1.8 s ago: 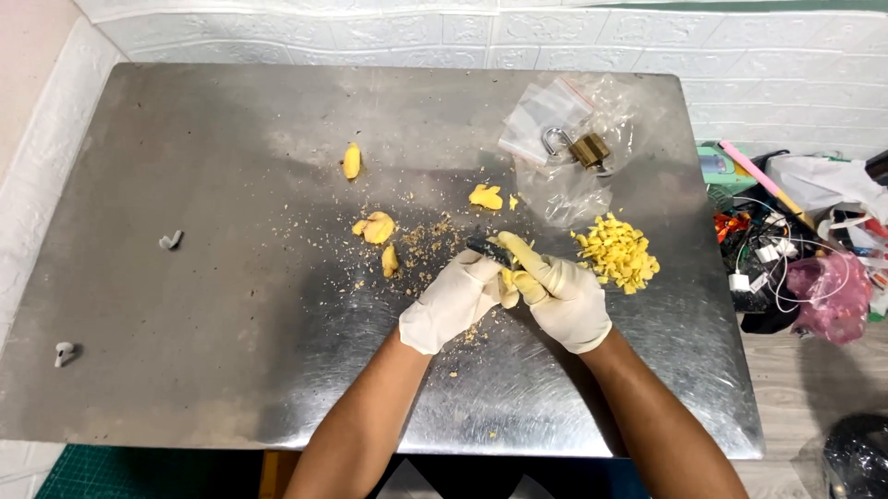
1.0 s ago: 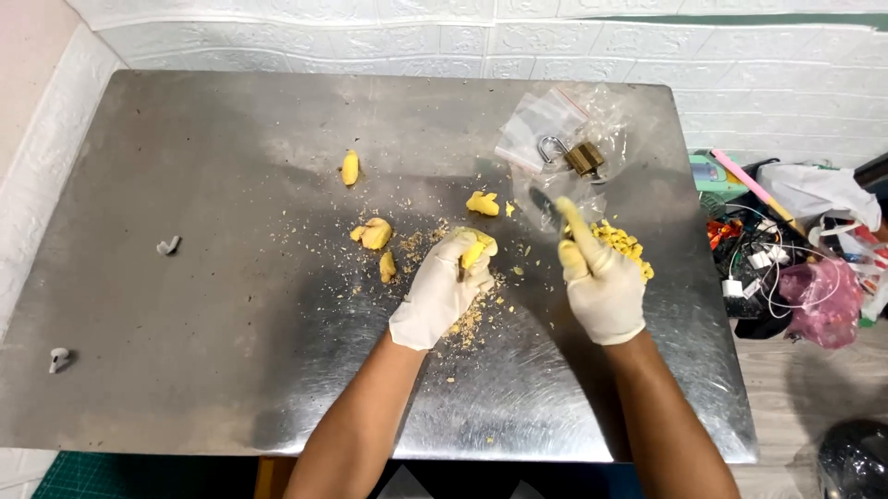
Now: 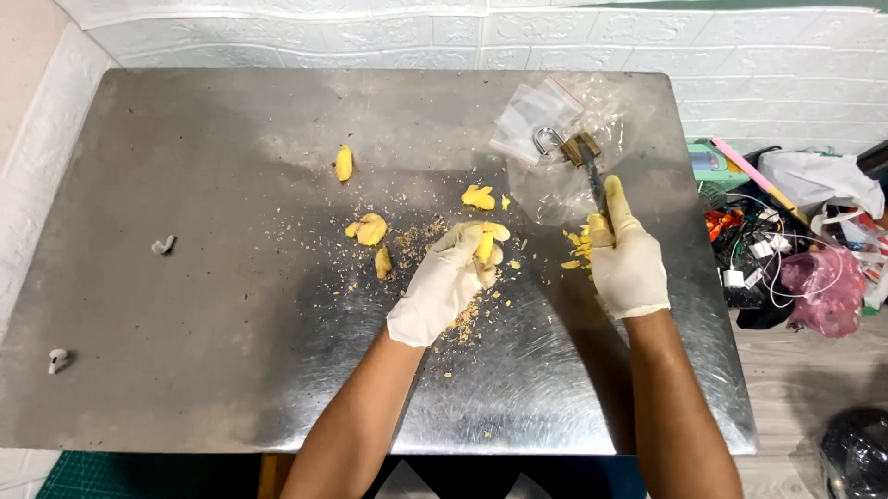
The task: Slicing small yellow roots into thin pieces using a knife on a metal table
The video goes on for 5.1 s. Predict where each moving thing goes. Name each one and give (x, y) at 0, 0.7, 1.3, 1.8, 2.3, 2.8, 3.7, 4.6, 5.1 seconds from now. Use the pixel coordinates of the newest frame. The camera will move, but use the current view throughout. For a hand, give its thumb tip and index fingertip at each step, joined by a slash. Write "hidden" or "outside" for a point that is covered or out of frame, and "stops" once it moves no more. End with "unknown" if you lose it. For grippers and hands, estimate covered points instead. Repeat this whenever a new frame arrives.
small knife with orange handle: (598, 194) (505, 260) (505, 260) (509, 260) (516, 250) (512, 270) (516, 253) (517, 247) (513, 261)
peeled yellow root piece: (484, 247) (500, 244) (505, 254) (510, 247) (512, 268) (515, 255) (511, 260) (515, 264) (516, 251)
left hand: (481, 229)/(491, 229) (496, 243)/(510, 225) (491, 260)/(507, 266) (498, 250)/(512, 234) (506, 271)/(514, 257) (509, 267)/(515, 246) (511, 267)/(512, 246) (521, 278)/(521, 259) (515, 264)/(517, 252)
right hand: (598, 221)/(615, 182) (522, 276)/(518, 218) (513, 276)/(508, 229) (517, 277)/(521, 223) (527, 268)/(526, 231) (520, 282)/(515, 227) (526, 266)/(524, 226) (522, 262)/(520, 224) (520, 275)/(521, 234)

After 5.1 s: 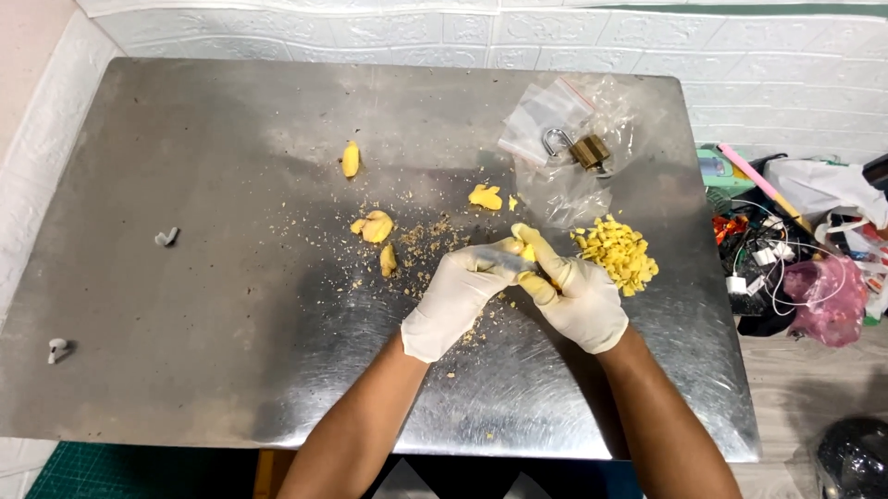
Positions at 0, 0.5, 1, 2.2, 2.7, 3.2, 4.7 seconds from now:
small knife with orange handle: (522, 265) (518, 263) (513, 267) (509, 258) (511, 250) (504, 256) (538, 235)
peeled yellow root piece: (526, 255) (519, 246) (519, 252) (505, 257) (508, 249) (504, 243) (495, 244)
left hand: (524, 268)/(527, 256) (509, 248)/(512, 227) (517, 260)/(519, 234) (507, 268)/(498, 259) (501, 263)/(492, 258) (497, 252)/(499, 238) (489, 248)/(499, 234)
right hand: (528, 279)/(530, 238) (525, 273)/(530, 226) (521, 276)/(529, 229) (525, 271)/(530, 240) (521, 267)/(530, 237) (510, 271)/(519, 241) (548, 258)/(550, 223)

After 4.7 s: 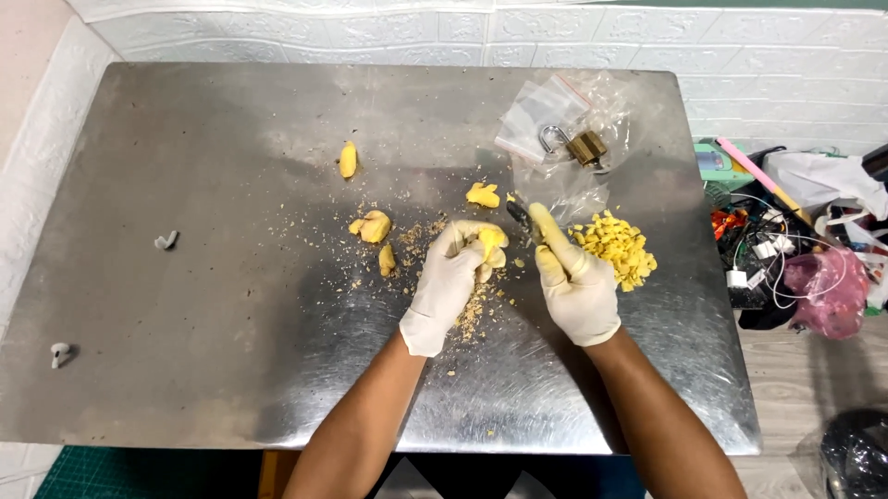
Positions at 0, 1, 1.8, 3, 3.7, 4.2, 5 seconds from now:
small knife with orange handle: (533, 231) (693, 205) (652, 223) (512, 262) (511, 240) (540, 234) (501, 266)
peeled yellow root piece: (490, 241) (488, 241) (494, 243) (513, 249) (506, 254) (510, 240) (504, 250)
left hand: (485, 246)/(494, 231) (479, 250)/(491, 237) (484, 247)/(495, 235) (492, 250)/(504, 253) (509, 253)/(511, 255) (500, 239)/(512, 232) (501, 233)/(513, 234)
right hand: (543, 254)/(544, 219) (650, 189)/(633, 181) (633, 240)/(643, 231) (522, 279)/(515, 227) (525, 262)/(523, 227) (559, 254)/(552, 211) (518, 284)/(516, 232)

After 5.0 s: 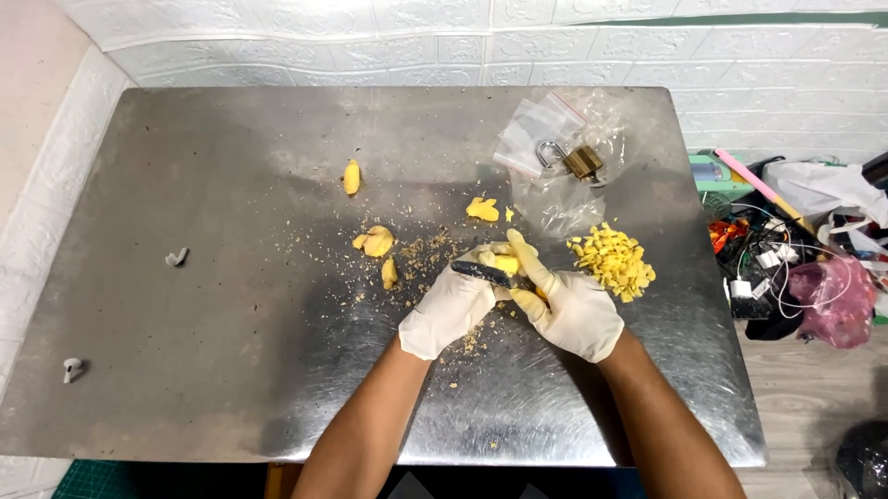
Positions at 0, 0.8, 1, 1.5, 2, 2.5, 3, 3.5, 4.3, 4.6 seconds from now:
small knife with orange handle: (502, 279) (491, 295) (490, 295) (485, 284) (492, 274) (494, 270) (497, 267) (513, 261) (596, 220) (625, 246)
peeled yellow root piece: (505, 263) (500, 276) (498, 275) (495, 269) (495, 267) (494, 273) (498, 275) (492, 270) (483, 258) (477, 247)
left hand: (501, 247)/(513, 248) (497, 253)/(502, 277) (495, 254)/(492, 279) (499, 273)/(505, 270) (490, 264)/(503, 287) (488, 260)/(497, 281) (487, 252)/(493, 276) (484, 248)/(505, 272) (476, 241)/(498, 263) (466, 237)/(488, 230)
right hand: (519, 296)/(517, 245) (504, 308)/(503, 257) (500, 306)/(500, 262) (494, 296)/(497, 252) (499, 290)/(499, 252) (499, 287)/(500, 255) (507, 284)/(509, 254) (526, 276)/(527, 241) (601, 256)/(610, 187) (619, 265)/(636, 207)

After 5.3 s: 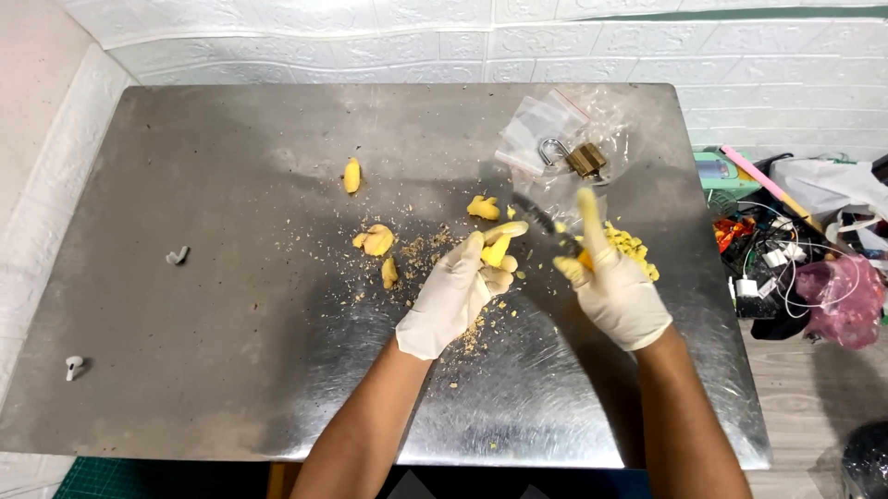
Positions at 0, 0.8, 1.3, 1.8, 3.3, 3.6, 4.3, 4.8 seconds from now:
small knife with orange handle: (563, 241) (502, 276) (502, 277) (502, 265) (608, 220) (518, 263) (506, 259) (507, 259)
peeled yellow root piece: (495, 251) (509, 262) (510, 263) (509, 261) (497, 252) (506, 249) (514, 249) (511, 245)
left hand: (486, 229)/(508, 227) (493, 269)/(492, 266) (498, 258)/(493, 256) (498, 258)/(502, 253) (488, 232)/(501, 231) (497, 236)/(509, 225) (493, 264)/(494, 244) (507, 243)/(511, 231)
right hand: (566, 265)/(587, 194) (514, 293)/(513, 241) (516, 294)/(519, 239) (514, 282)/(517, 238) (609, 232)/(641, 182) (528, 269)/(539, 214) (517, 277)/(525, 232) (514, 274)/(526, 223)

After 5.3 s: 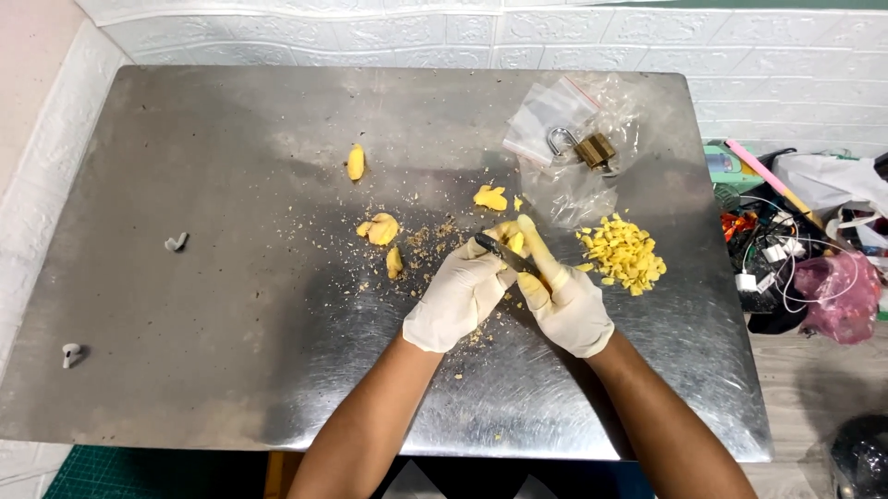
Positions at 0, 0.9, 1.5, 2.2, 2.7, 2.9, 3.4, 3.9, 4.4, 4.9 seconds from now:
small knife with orange handle: (516, 261) (514, 266) (528, 252) (604, 221) (603, 219) (561, 245) (523, 272) stops
peeled yellow root piece: (515, 245) (513, 258) (518, 264) (505, 245) (510, 243) (512, 245) (521, 254) (525, 250) stops
left hand: (514, 252)/(514, 225) (517, 270)/(512, 247) (521, 252)/(519, 243) (501, 236)/(510, 221) (507, 237)/(514, 221) (513, 235)/(519, 217) (525, 255)/(526, 249) (528, 267)/(529, 244) (523, 268)/(525, 245) (521, 271)/(522, 250)
right hand: (529, 278)/(532, 229) (520, 280)/(522, 234) (526, 259)/(524, 224) (615, 250)/(603, 215) (611, 233)/(636, 186) (564, 255)/(575, 196) (528, 289)/(525, 231) stops

